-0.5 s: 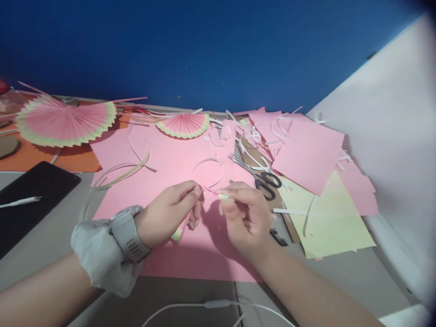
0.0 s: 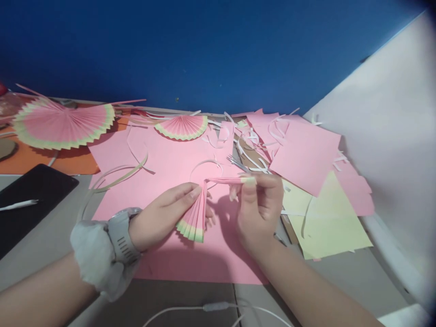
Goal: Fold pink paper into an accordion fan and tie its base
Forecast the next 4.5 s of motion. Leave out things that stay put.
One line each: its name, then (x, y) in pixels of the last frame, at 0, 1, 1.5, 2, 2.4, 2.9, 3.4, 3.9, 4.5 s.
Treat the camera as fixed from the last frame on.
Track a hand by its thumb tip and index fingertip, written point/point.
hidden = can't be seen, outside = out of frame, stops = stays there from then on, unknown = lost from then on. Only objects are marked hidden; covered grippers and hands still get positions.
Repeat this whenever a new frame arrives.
small pink pleated paper fan with yellow-green edge: (203, 198) (196, 188) (185, 188) (191, 184) (184, 183) (198, 186) (192, 185) (188, 184) (189, 190)
left hand: (203, 187)/(213, 208) (192, 173)/(194, 194) (184, 165)/(187, 176) (187, 167)/(188, 175) (184, 166)/(187, 179) (199, 181)/(202, 196) (198, 178)/(204, 182) (202, 183)/(206, 186) (191, 173)/(202, 189)
right hand: (249, 182)/(245, 185) (237, 195)/(230, 178) (206, 222)/(209, 178) (208, 201)/(219, 173) (214, 197)/(213, 184) (240, 178)/(234, 176) (218, 193)/(215, 181) (215, 194)/(207, 186) (214, 192)/(209, 185)

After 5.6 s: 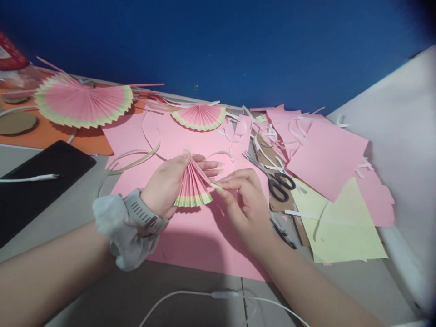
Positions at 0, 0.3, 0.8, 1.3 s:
left hand: (192, 150)/(205, 157) (194, 152)/(205, 157) (201, 151)/(210, 168) (201, 152)/(203, 169)
right hand: (222, 187)/(217, 188) (227, 187)/(223, 188) (239, 183)/(237, 182) (231, 189)/(227, 189)

